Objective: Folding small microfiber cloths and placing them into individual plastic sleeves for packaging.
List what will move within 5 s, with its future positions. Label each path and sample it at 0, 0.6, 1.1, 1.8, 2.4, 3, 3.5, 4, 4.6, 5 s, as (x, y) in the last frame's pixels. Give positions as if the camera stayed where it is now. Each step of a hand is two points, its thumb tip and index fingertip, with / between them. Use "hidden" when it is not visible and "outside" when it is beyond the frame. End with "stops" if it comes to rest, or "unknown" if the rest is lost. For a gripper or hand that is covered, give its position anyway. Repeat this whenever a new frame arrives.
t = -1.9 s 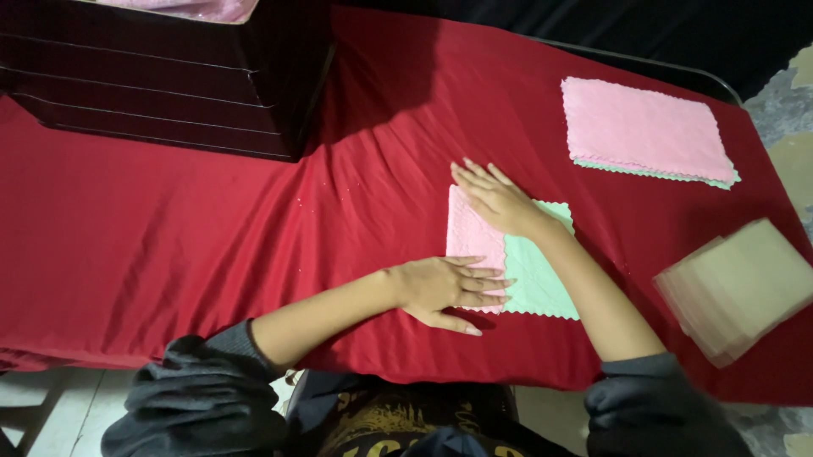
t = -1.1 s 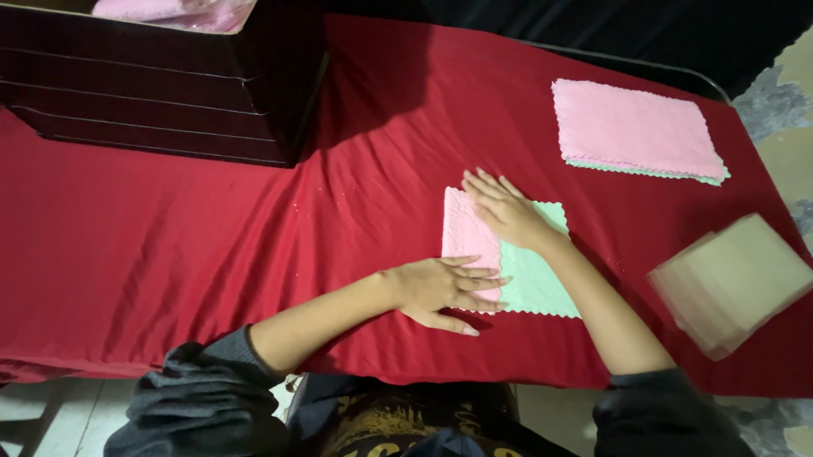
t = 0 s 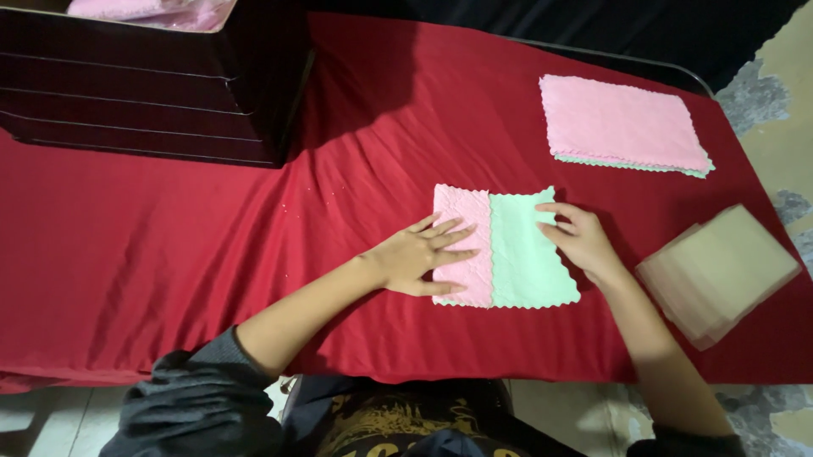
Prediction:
pink and green microfiber cloth: (500, 248) (476, 246) (466, 245) stops
left hand: (457, 295)/(475, 256) (457, 294)/(474, 256) (441, 272)/(445, 250) (446, 254)/(441, 239) (441, 250)/(439, 237) (439, 256)/(440, 239) (470, 339)/(493, 305) stops
right hand: (541, 227)/(538, 204) (479, 230)/(473, 206) (462, 226)/(452, 202) (472, 230)/(456, 211) (495, 299)/(475, 273) (489, 310)/(469, 278) (490, 259)/(464, 239) (479, 210)/(459, 189) (454, 225)/(433, 210) (456, 210)/(451, 179)

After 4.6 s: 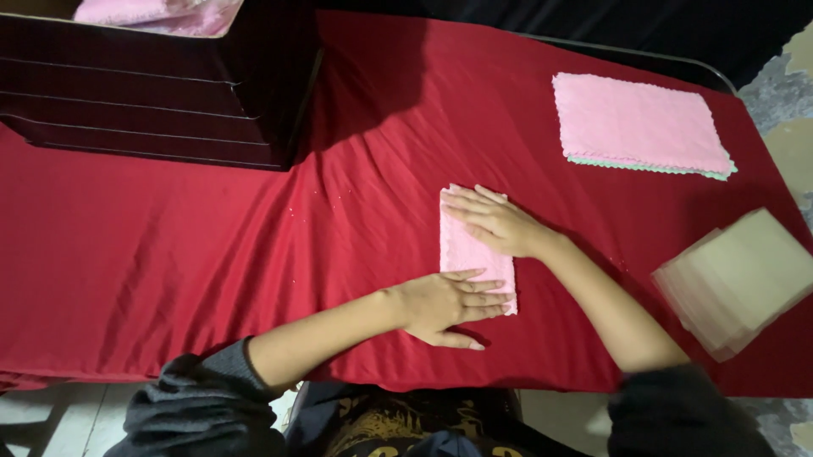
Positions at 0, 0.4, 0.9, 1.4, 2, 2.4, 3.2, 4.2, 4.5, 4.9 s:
pink and green microfiber cloth: (476, 250) (477, 251) (480, 247) (520, 106) (483, 226) (476, 266) (475, 270) (476, 267) (479, 264) (480, 251)
left hand: (478, 353)/(506, 313) (478, 352)/(504, 313) (478, 355)/(504, 315) (478, 353)/(503, 312) (488, 325)/(475, 312) (485, 301)/(491, 293) (478, 341)/(504, 320) (439, 277)/(474, 275) (437, 288)/(475, 275) (456, 304)/(470, 272)
right hand: (465, 229)/(443, 213) (467, 213)/(462, 182) (484, 206)/(479, 194) (549, 111)/(548, 95) (479, 270)/(478, 265) (460, 339)/(463, 325) (469, 253)/(443, 241) (512, 285)/(475, 286) (495, 302)/(477, 286) (505, 275)/(494, 266)

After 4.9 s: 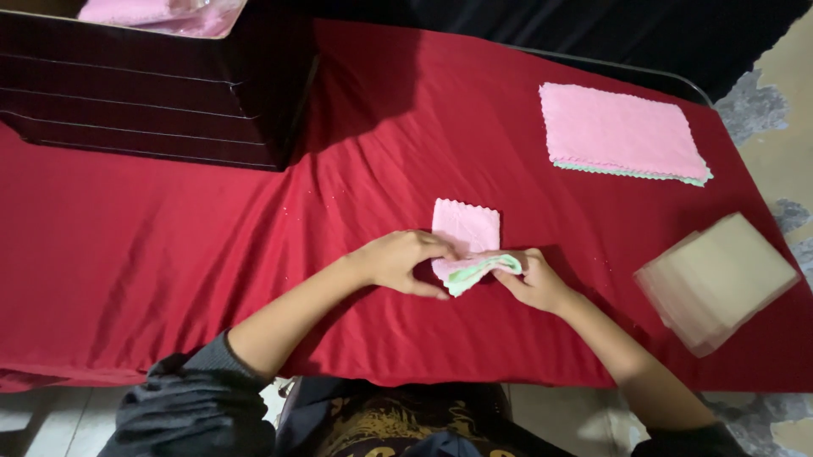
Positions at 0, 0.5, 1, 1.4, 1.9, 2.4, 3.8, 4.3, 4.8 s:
pink and green microfiber cloth: (469, 248) (475, 234) (472, 232) (469, 232) (467, 232) (469, 232) (467, 231) (467, 224) (462, 245)
left hand: (445, 297)/(459, 266) (445, 247)/(434, 229) (445, 244)/(455, 228) (444, 243)/(452, 221) (443, 243)/(439, 232) (442, 240)/(442, 215) (444, 271)/(468, 241) (440, 244)/(455, 224) (439, 222)/(439, 202)
right hand: (494, 271)/(483, 262) (503, 245)/(525, 236) (496, 250)/(498, 223) (491, 257)/(498, 220) (495, 245)/(490, 221) (505, 238)/(500, 215) (495, 274)/(484, 199) (495, 249)/(485, 227) (496, 229)/(489, 211)

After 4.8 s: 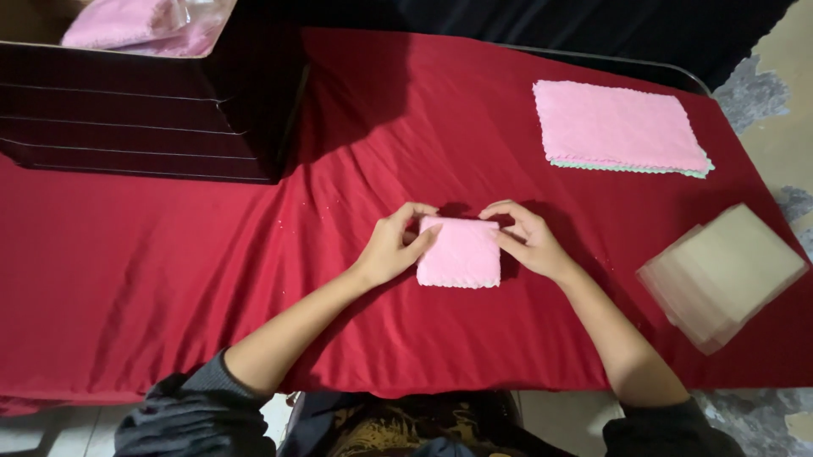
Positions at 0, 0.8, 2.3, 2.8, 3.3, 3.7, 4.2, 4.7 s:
pink and green microfiber cloth: (459, 251) (452, 252) (454, 256) (460, 273) stops
clear plastic sleeve: hidden hidden (716, 267) (705, 279) (682, 275) (598, 233) (452, 199) (431, 214)
left hand: (434, 231)/(434, 209) (443, 273)/(451, 232) (424, 278)/(456, 259) (428, 295)/(459, 280) (442, 321)/(458, 283) (447, 300)/(458, 278) (426, 237)/(436, 210) (428, 234)/(437, 226)
right hand: (492, 234)/(485, 216) (454, 271)/(452, 229) (634, 292)/(653, 271) (638, 308)/(641, 279) (639, 291)/(634, 284) (585, 251)/(577, 244) (462, 216)/(456, 216) (451, 248)/(445, 239)

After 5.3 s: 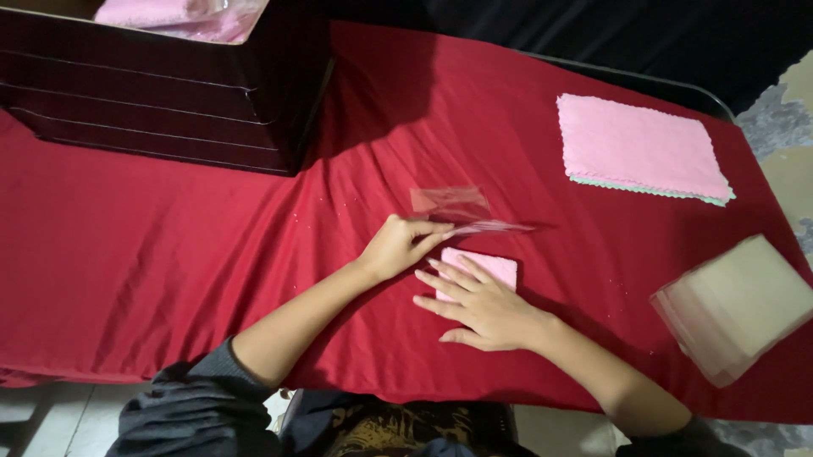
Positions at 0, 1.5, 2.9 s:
left hand: (446, 235)/(457, 228) (460, 242)/(464, 233) (443, 228)/(454, 207)
right hand: (439, 339)/(417, 298) (487, 249)/(477, 245) (489, 281)/(497, 242)

